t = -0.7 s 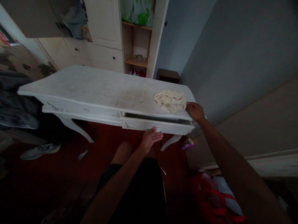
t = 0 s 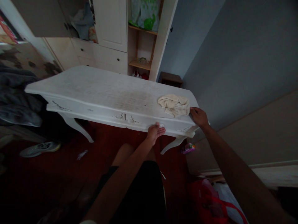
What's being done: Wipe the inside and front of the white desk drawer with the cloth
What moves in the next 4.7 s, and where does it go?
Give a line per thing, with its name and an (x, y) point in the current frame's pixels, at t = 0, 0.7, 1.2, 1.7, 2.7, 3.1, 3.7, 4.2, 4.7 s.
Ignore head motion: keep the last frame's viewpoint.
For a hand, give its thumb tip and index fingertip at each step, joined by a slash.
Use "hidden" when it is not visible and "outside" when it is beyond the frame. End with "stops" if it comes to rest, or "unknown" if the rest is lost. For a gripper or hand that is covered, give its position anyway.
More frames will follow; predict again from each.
cream cloth: (174, 105) (174, 105) (174, 105) (171, 106) (139, 124) (143, 129) (173, 135) (182, 134) (179, 108)
left hand: (160, 122)/(161, 127) (160, 121)/(159, 125) (121, 90)/(123, 92) (122, 90)/(124, 92) unknown
right hand: (191, 108)/(188, 110) (191, 108)/(188, 110) (188, 110)/(185, 112) (172, 97)/(179, 94) (137, 127)/(133, 121) (142, 132)/(140, 123) (174, 138)/(171, 131) (186, 132)/(186, 129) (190, 101)/(195, 94)

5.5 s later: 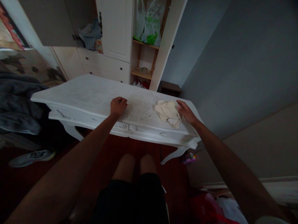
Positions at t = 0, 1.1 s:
right hand: (177, 106)/(176, 101) (196, 115)/(196, 117)

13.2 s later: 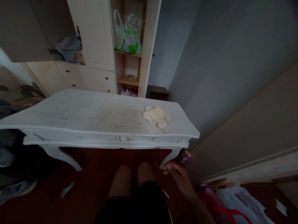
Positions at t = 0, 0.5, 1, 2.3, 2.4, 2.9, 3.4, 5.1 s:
cream cloth: (157, 117) (157, 117) (157, 117) (143, 128) (138, 137) (126, 148) (140, 149) (124, 150)
right hand: (169, 165)/(164, 171) (161, 170)/(157, 176) (169, 151)/(166, 152) (144, 133)/(145, 123) (138, 145)/(138, 133) (132, 150)/(130, 142) (144, 153)/(143, 143) (124, 150)/(131, 139)

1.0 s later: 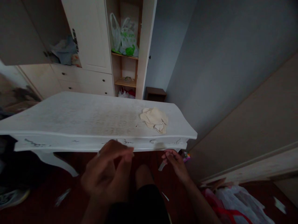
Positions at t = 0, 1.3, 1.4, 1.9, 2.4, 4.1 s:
cream cloth: (154, 119) (141, 129) (135, 139) (124, 150) (139, 151) (122, 152)
left hand: (130, 147)/(133, 145) (127, 111)/(128, 110) stops
right hand: (168, 152)/(165, 153) (142, 135)/(143, 125) (136, 147)/(136, 135) (130, 152)/(128, 144) (142, 154)/(141, 144) (122, 152)/(129, 141)

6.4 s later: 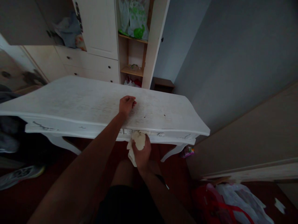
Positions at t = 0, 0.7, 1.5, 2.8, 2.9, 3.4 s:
cream cloth: (137, 144) (132, 140) (182, 146) (175, 112) stops
left hand: (134, 99)/(135, 99) (134, 100)/(135, 99) (134, 99)/(135, 99) (134, 100)/(135, 100) (135, 100)/(136, 100) (155, 137)/(156, 136)
right hand: (134, 141)/(141, 133) (127, 149)/(127, 137) (182, 147)/(183, 140) (199, 109)/(195, 107) (201, 109)/(197, 111) (194, 112)/(192, 113)

